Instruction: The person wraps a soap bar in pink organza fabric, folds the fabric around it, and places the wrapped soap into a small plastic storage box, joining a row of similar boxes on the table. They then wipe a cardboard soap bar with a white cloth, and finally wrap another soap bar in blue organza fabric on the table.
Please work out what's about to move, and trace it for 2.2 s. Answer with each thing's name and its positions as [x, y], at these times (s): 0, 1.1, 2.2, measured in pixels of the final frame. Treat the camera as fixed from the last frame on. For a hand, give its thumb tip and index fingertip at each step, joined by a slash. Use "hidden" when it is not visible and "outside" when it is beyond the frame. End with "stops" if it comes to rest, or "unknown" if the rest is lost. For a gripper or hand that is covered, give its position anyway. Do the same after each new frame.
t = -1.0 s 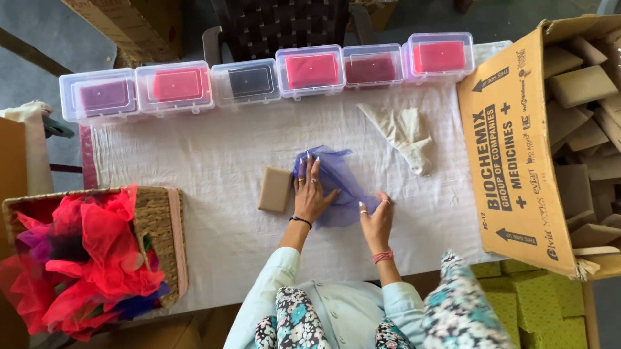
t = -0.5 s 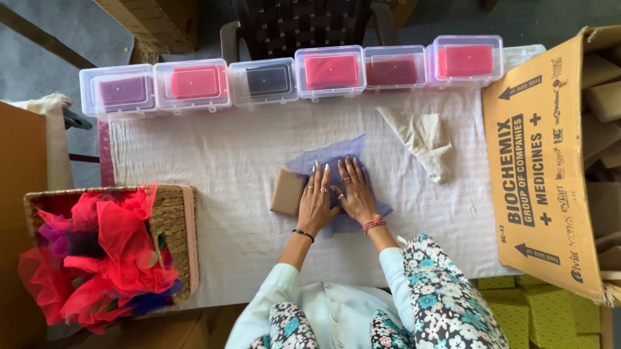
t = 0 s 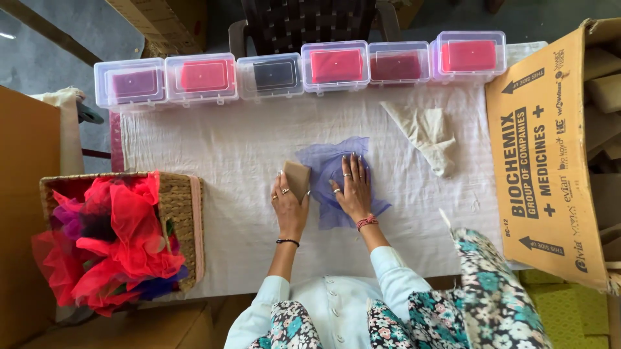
tan soap bar: [295, 181] [342, 192] [346, 191]
left hand: [308, 196]/[281, 173] [324, 213]/[307, 201] [318, 218]/[317, 223]
right hand: [331, 181]/[346, 155] [357, 202]/[341, 179] [348, 209]/[344, 175]

